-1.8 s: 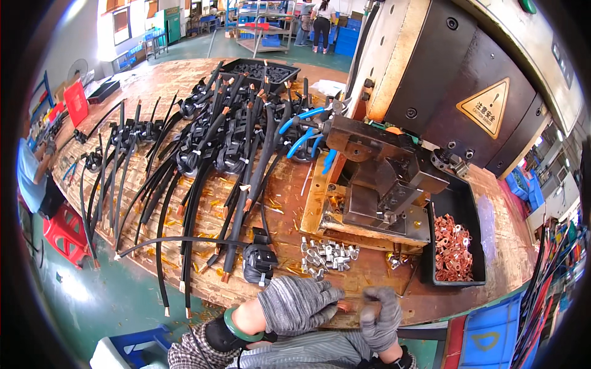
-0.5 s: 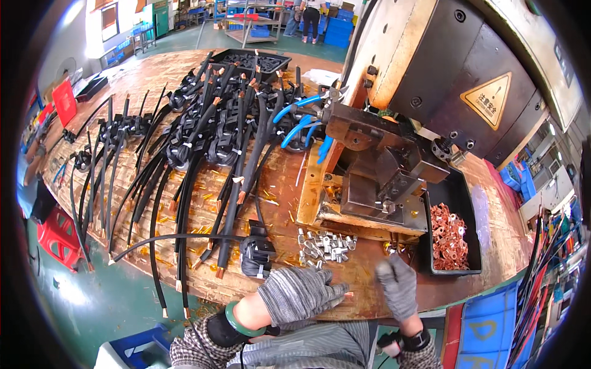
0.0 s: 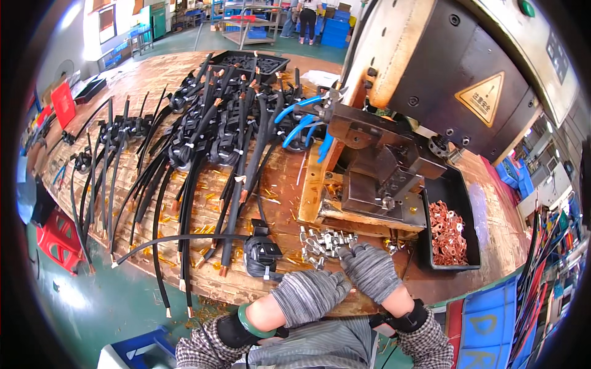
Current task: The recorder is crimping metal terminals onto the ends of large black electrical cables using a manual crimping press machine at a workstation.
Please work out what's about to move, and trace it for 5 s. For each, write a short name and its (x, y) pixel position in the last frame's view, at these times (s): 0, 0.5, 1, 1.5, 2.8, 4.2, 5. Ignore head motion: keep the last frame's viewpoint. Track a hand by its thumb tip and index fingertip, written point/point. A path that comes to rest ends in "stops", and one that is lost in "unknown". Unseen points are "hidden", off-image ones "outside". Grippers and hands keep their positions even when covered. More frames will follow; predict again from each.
silver metal terminal lug: hidden (378, 277) (388, 279) (378, 282) (360, 288) (356, 282) (351, 285)
left hand: (336, 297)/(348, 285) (337, 292)/(355, 282) (347, 290)/(350, 280) (353, 295)/(347, 283) (347, 288)/(349, 278) (348, 289)/(347, 275) (346, 292)/(344, 280)
right hand: (347, 264)/(350, 254) (379, 271)/(382, 271) (378, 282)/(386, 280) (374, 282)/(375, 277) (364, 292)/(361, 283) (362, 284)/(360, 278) (358, 289)/(353, 281)

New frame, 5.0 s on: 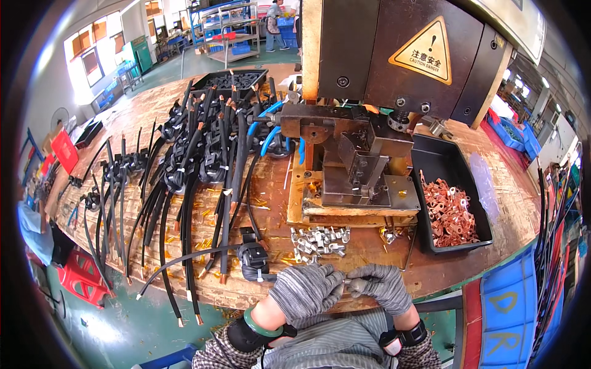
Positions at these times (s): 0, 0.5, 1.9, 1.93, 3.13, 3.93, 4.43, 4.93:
black cable assembly with plastic housing: (254, 259) (252, 265) (263, 279) (265, 279) (274, 163) (278, 163) (241, 162) (248, 161)
silver metal terminal lug: (348, 280) (344, 288) (331, 284) (331, 285) (361, 194) (359, 185) (321, 184) (326, 185)
left hand: (341, 289)/(339, 276) (335, 295)/(336, 284) (230, 271)/(237, 254) (235, 276)/(240, 257) (243, 170)/(252, 151) (239, 163)/(242, 145) (236, 165)/(235, 145) (250, 169)/(242, 147)
right hand: (355, 284)/(350, 276) (352, 289)/(345, 281) (332, 289)/(328, 282) (333, 290)/(330, 283) (376, 195)/(376, 188) (368, 181)/(370, 177) (397, 172)/(397, 174) (411, 168)/(410, 165)

